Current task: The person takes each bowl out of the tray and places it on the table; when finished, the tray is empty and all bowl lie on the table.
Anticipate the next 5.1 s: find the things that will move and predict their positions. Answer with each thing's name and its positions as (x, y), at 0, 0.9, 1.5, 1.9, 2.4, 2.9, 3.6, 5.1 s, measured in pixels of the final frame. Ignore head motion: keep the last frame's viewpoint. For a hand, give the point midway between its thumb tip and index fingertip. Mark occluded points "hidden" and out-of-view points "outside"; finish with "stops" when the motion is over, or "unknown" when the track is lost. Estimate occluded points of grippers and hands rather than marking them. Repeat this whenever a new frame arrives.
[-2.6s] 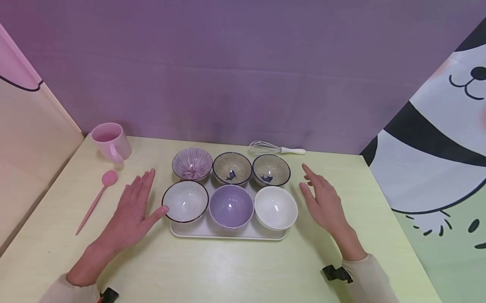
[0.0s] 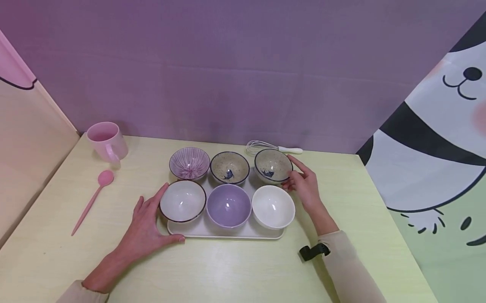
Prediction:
beige bowl with blue pattern: (273, 167) (309, 170) (336, 172) (348, 175) (361, 178) (369, 181) stops
right hand: (296, 164) (332, 170) (358, 175) (370, 179) (382, 183) (389, 186) (391, 186) (375, 176)

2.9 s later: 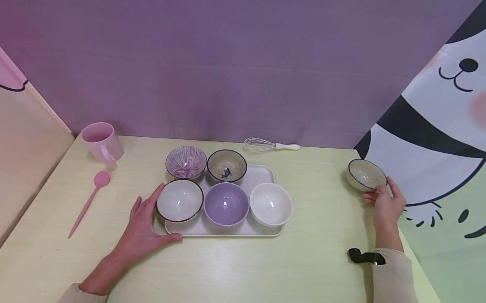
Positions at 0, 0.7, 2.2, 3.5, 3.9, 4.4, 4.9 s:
right hand: (387, 181) (389, 180) (372, 171) (295, 192) (292, 194) (292, 195) (296, 192)

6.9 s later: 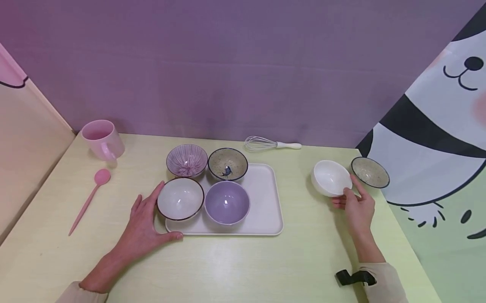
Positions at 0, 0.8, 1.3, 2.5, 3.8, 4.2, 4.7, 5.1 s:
right hand: (354, 180) (356, 175) (355, 174) (357, 175) (320, 186) (305, 187) (283, 190) (265, 192)

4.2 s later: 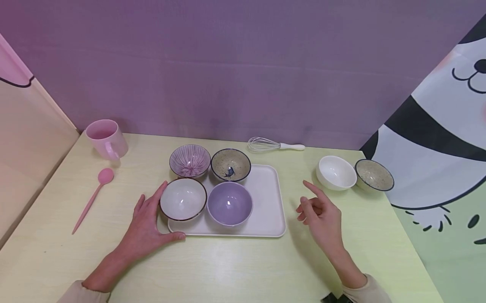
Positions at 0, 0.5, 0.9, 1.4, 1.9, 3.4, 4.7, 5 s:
plain purple bowl: (230, 205) (230, 205) (230, 205) (230, 205) (230, 204) (268, 201) (302, 191) (302, 187)
right hand: (308, 189) (286, 192) (267, 194) (257, 195) (255, 195) (294, 194) (326, 189) (325, 186)

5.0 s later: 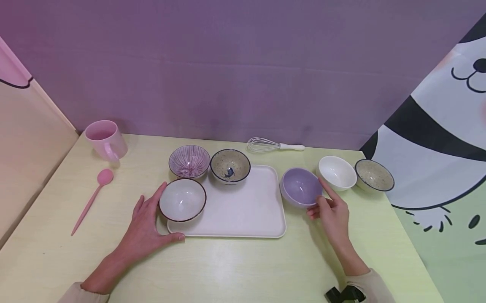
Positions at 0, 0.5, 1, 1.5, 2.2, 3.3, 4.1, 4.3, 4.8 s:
plain purple bowl: (301, 188) (301, 182) (299, 176) stops
right hand: (325, 186) (324, 180) (322, 176) (321, 173) (321, 171) (306, 180) (258, 190) (247, 192) (223, 197)

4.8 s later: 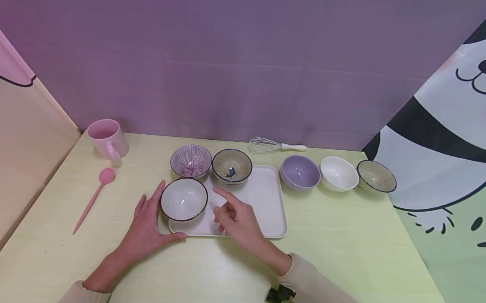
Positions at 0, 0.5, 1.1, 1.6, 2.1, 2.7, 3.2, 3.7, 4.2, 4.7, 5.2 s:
white bowl with brown rim: (184, 199) (184, 199) (184, 200) (188, 202) (209, 199) (232, 200) (250, 203) (278, 207) (307, 209) (324, 211) (348, 210)
right hand: (224, 197) (215, 192) (211, 191) (217, 192) (237, 190) (260, 193) (277, 197) (304, 202) (331, 205) (347, 209) (371, 209)

